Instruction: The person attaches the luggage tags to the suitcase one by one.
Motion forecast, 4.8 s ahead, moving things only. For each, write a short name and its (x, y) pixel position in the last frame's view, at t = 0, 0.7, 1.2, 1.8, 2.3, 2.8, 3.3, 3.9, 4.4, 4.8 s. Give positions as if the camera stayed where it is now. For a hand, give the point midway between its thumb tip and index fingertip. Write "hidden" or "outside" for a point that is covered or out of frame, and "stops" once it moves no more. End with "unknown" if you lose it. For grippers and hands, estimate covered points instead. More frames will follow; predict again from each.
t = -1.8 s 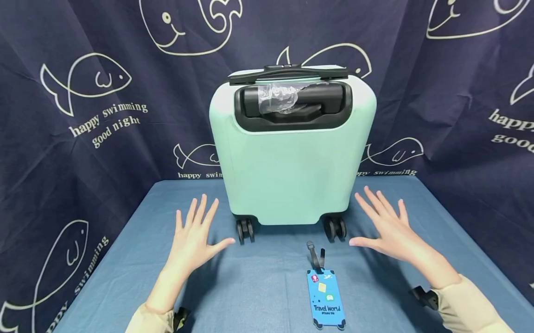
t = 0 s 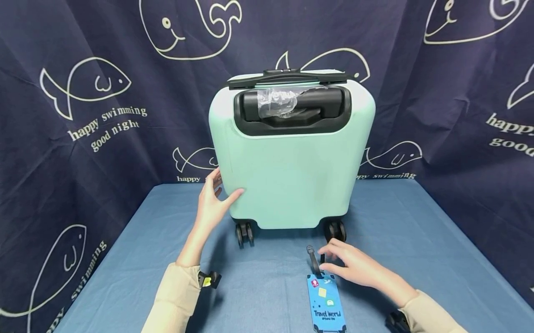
blue luggage tag with black strap: (325, 302) (325, 302) (325, 302) (325, 301) (326, 301) (326, 295) (325, 290) (326, 290) (329, 279) (332, 268)
right hand: (324, 263) (324, 278) (325, 279) (328, 278) (330, 277) (330, 272) (324, 265) (324, 264) (331, 257) (336, 250)

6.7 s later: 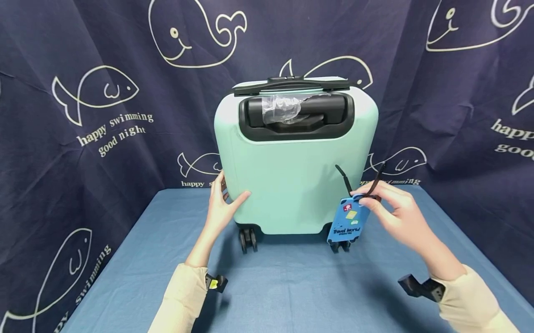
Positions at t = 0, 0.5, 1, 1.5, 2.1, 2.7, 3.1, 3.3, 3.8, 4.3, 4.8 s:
blue luggage tag with black strap: (350, 219) (355, 198) (356, 175) (351, 145) (330, 124) (323, 120) (320, 116) (320, 112) (320, 109) (315, 107) (309, 105)
right hand: (361, 199) (369, 175) (372, 148) (365, 114) (340, 91) (327, 88) (321, 86) (317, 85) (318, 85) (312, 82) (305, 79)

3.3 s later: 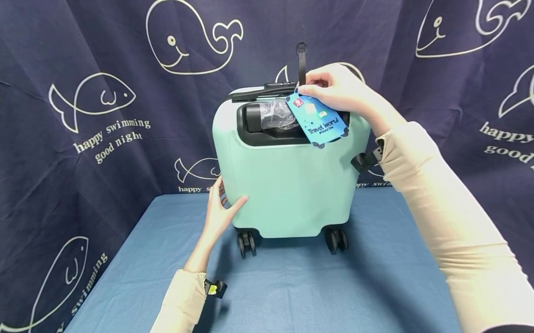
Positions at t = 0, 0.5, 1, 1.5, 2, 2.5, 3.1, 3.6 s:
blue luggage tag with black strap: (316, 117) (316, 114) (311, 112) (305, 110) (301, 107) (305, 106) stops
right hand: (313, 90) (314, 90) (308, 87) (301, 85) stops

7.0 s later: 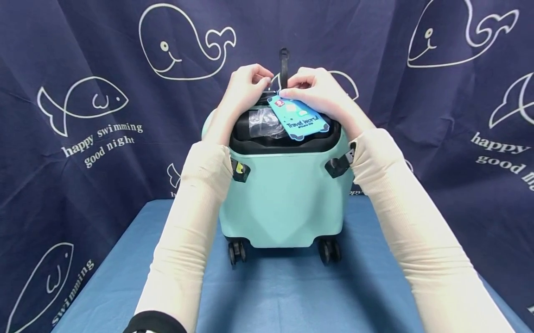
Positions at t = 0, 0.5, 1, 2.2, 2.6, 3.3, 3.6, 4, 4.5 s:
left hand: (275, 77) (279, 90) (281, 90) (270, 92) (271, 90) (272, 82) (273, 80) (270, 73) (280, 76)

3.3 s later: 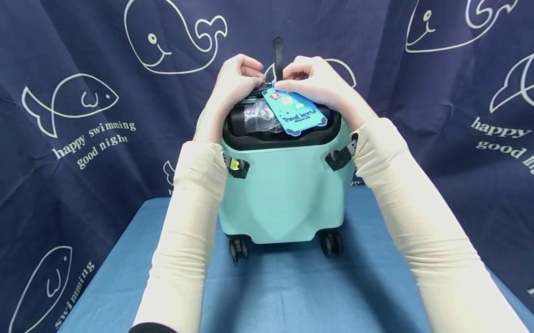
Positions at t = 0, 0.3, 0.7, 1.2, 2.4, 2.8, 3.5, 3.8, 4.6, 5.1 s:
right hand: (283, 83) (284, 82) (283, 84) (284, 82) (284, 78) (284, 78) (285, 76) (287, 74) (284, 55) (283, 59)

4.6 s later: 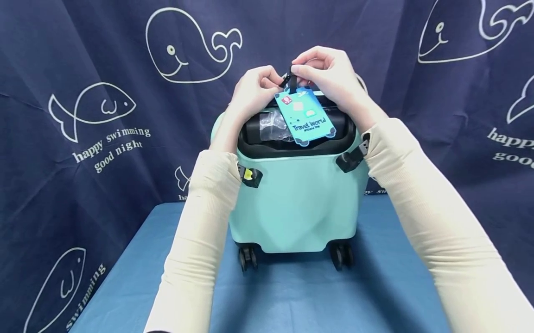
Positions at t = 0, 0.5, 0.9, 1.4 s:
right hand: (298, 65) (298, 69) (296, 71) (291, 80)

